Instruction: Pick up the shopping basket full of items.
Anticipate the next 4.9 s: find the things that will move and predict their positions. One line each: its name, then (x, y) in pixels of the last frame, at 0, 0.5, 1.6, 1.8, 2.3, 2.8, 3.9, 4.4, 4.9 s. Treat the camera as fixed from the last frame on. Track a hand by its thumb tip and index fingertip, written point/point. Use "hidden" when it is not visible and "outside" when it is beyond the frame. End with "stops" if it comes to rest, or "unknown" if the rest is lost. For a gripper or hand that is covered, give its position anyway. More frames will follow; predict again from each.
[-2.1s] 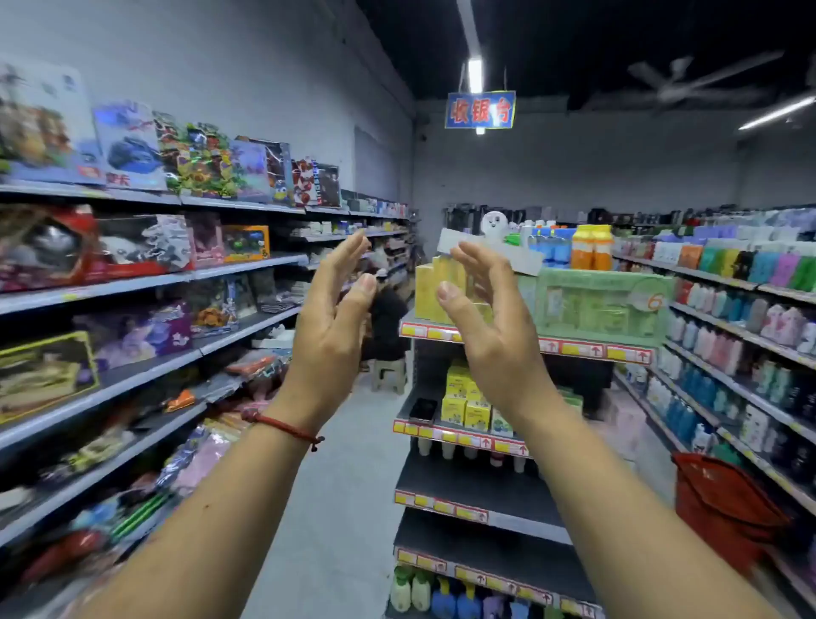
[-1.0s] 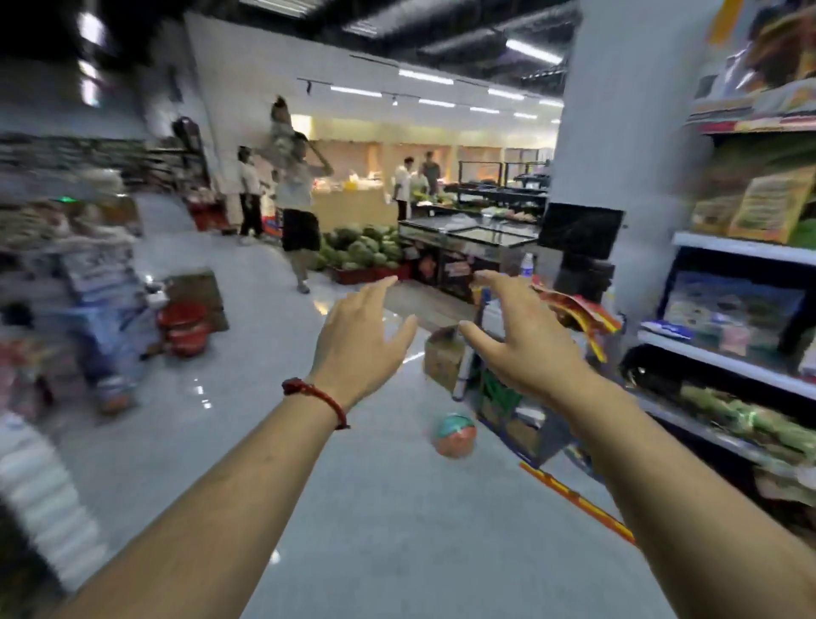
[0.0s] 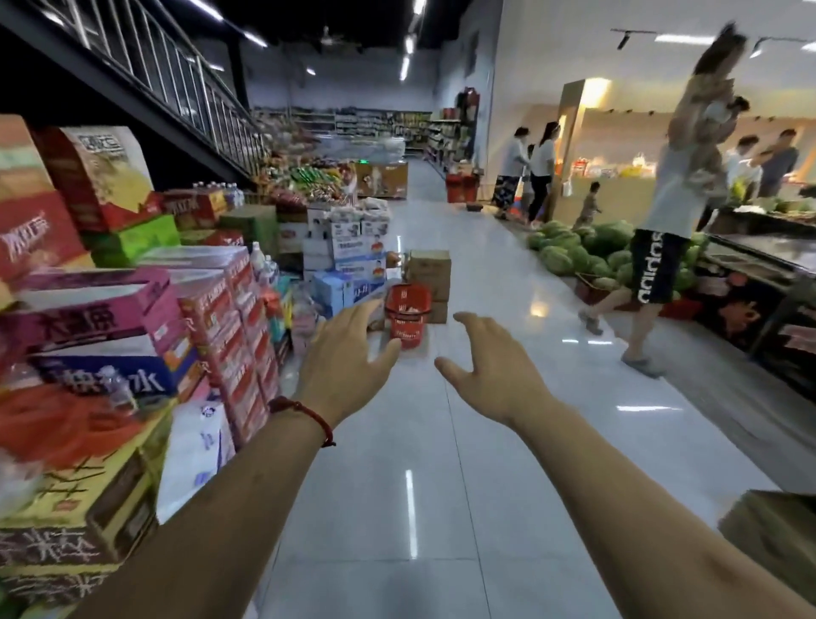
left hand: (400, 339)/(376, 298) (403, 253)/(392, 240) (431, 221)/(425, 219) (431, 223)/(424, 223) (425, 237)/(420, 238) (413, 266)/(410, 270) (412, 307)/(402, 313) (405, 312)/(401, 320) (410, 310)/(406, 318)
right hand: (440, 359)/(456, 318) (428, 244)/(438, 229) (437, 221)/(438, 219) (439, 223)/(440, 220) (434, 228)/(431, 231) (421, 250)/(416, 253) (415, 283)/(411, 284) stops

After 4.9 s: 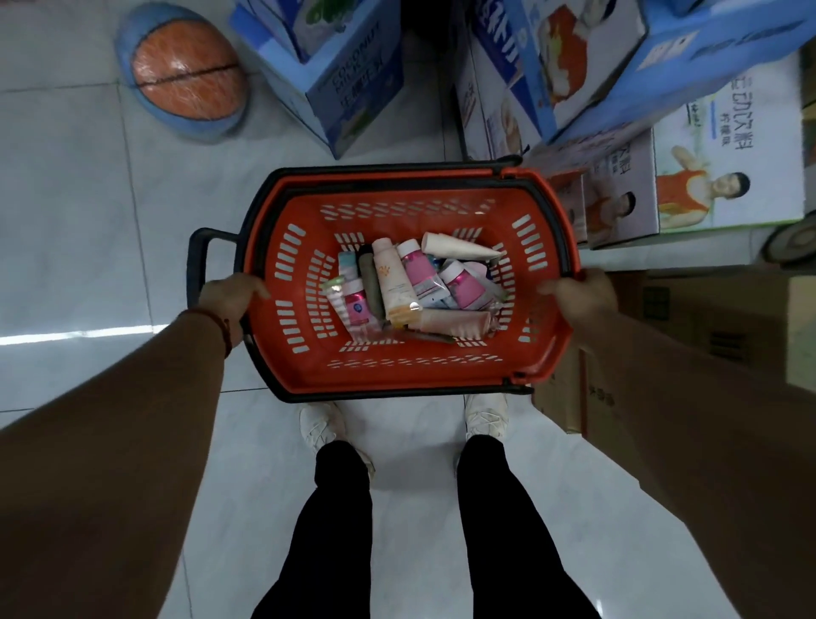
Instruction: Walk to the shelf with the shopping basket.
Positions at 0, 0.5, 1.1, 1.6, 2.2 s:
red shopping basket: (405, 281) outside hidden hidden hidden
left hand: (266, 301)/(262, 286) outside unknown
right hand: (532, 286)/(550, 275) outside unknown

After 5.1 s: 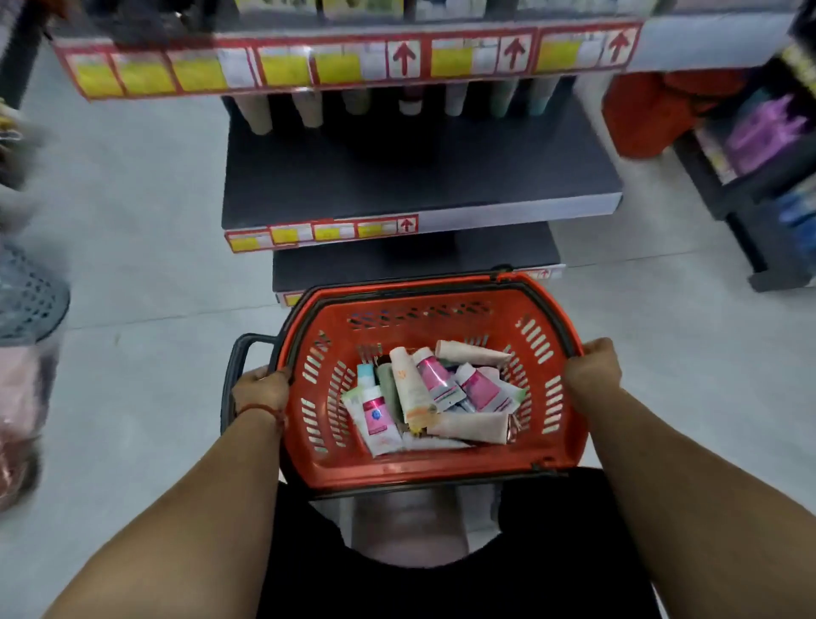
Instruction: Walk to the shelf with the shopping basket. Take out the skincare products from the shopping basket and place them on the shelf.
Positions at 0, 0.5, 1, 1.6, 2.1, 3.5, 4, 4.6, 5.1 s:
red shopping basket: (427, 385) (408, 392) stops
cream tube with orange top: (412, 388) (412, 388) (412, 388) (412, 388) (395, 394) (371, 381) (364, 373) (358, 355) (343, 328)
cream tube with green top: (472, 354) (472, 354) (472, 354) (472, 354) (429, 359) (432, 367) (422, 354) (412, 340) (395, 308)
left hand: (294, 372)/(292, 377) (305, 384)/(300, 387) (310, 394)/(295, 392) (384, 388)/(385, 366) (398, 392)/(410, 384) (374, 375)/(375, 366) (368, 377)/(368, 368) (361, 357)/(360, 347) (345, 331)/(340, 316)
right hand: (574, 364)/(583, 358) (496, 369)/(511, 366) (497, 381)/(514, 365) (441, 386)/(444, 364) (440, 366)/(447, 359) (428, 377)/(421, 366) (423, 362)/(419, 355) (415, 345)/(410, 338) (399, 311)/(395, 301)

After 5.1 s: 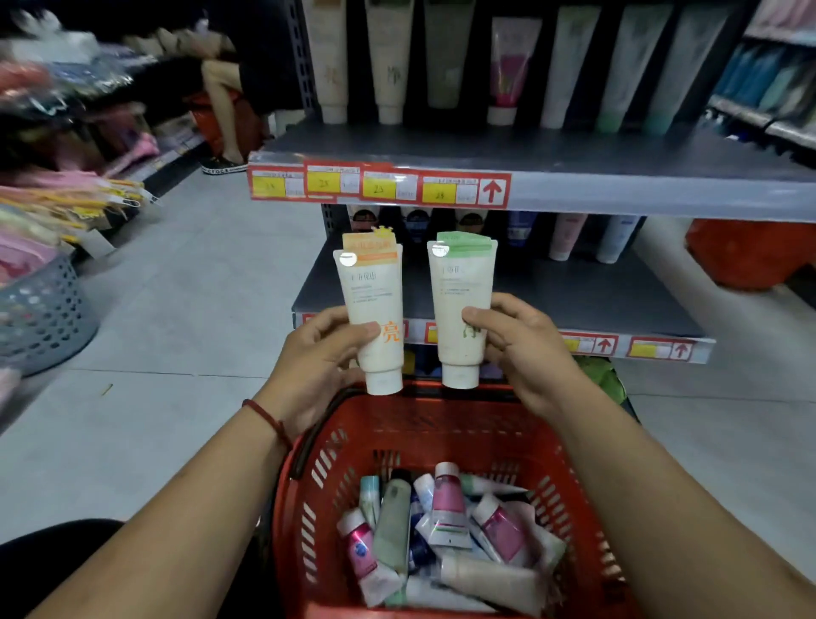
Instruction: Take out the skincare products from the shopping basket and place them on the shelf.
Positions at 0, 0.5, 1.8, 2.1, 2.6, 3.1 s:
cream tube with orange top: (374, 313) (329, 125) (318, 48) (321, 49) (317, 41) (305, 20)
cream tube with green top: (462, 310) (444, 153) (382, 54) (384, 54) (382, 48) (374, 23)
left hand: (375, 332)/(373, 317) (325, 156)/(332, 148) (322, 74)/(321, 65) (321, 74)/(319, 66) (313, 65)/(290, 58) (353, 159)/(336, 109)
right hand: (467, 315)/(462, 305) (456, 166)/(448, 156) (389, 71)/(396, 61) (391, 69)/(397, 57) (392, 70)/(414, 63) (400, 155)/(405, 106)

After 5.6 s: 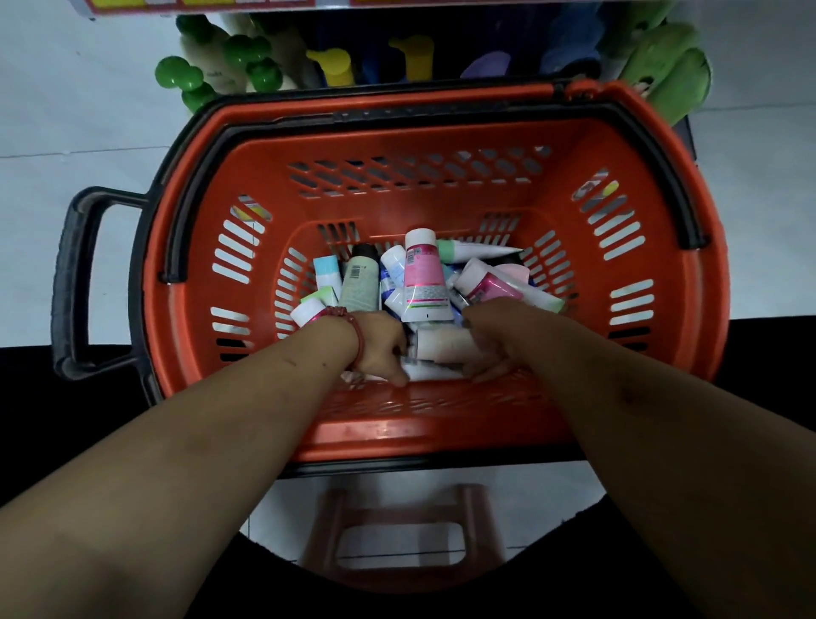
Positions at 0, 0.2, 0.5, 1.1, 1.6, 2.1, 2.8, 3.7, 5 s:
slim white and light green tube: (427, 371) (406, 357) (376, 341) (381, 275) (339, 212) (333, 173) outside hidden hidden
cream tube with orange top: hidden (453, 331) (454, 306) (502, 208) (490, 203) (462, 193) hidden hidden hidden
left hand: (406, 379)/(385, 364) (391, 373)/(366, 358) (366, 346)/(332, 359) (343, 272)/(357, 301) (332, 235)/(353, 230) (327, 209)/(346, 207) unknown

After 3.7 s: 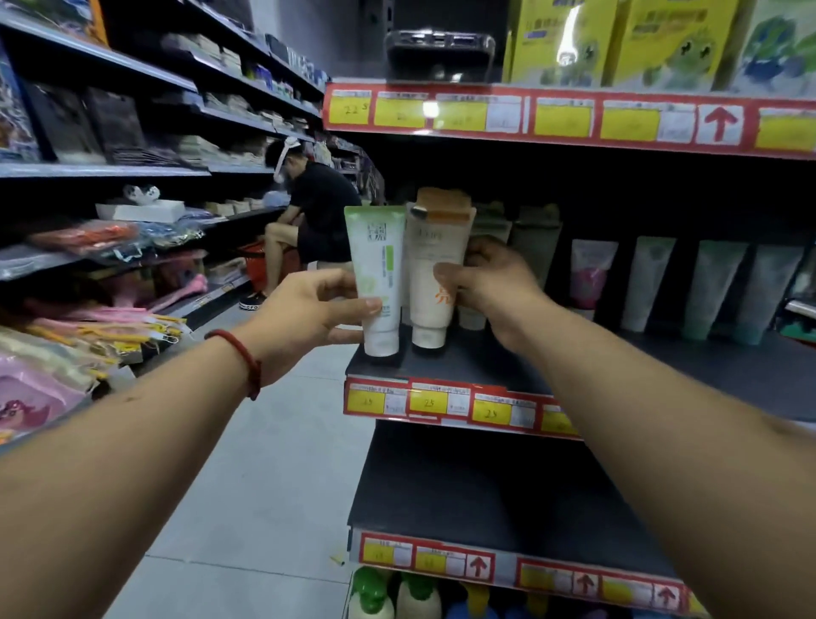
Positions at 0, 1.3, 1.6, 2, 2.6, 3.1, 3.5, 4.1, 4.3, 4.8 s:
slim white and light green tube: (377, 278) (433, 279) (560, 286) (645, 306) (620, 291) (623, 292) (623, 292) (623, 292) hidden hidden
cream tube with orange top: (437, 271) (405, 267) (405, 267) (405, 267) (405, 267) (405, 267) (405, 267) (405, 267) hidden hidden
left hand: (378, 307)/(383, 289) (461, 308)/(459, 289) (633, 324)/(616, 306) (706, 334)/(693, 315) (666, 313)/(654, 308) (664, 325)/(644, 319) (658, 402)/(624, 338) outside outside outside
right hand: (435, 273)/(445, 252) (513, 298)/(513, 273) (655, 335)/(649, 308) (709, 338)/(709, 322) (671, 318)/(676, 323) (693, 332)/(692, 317) (696, 416)/(690, 361) outside outside outside

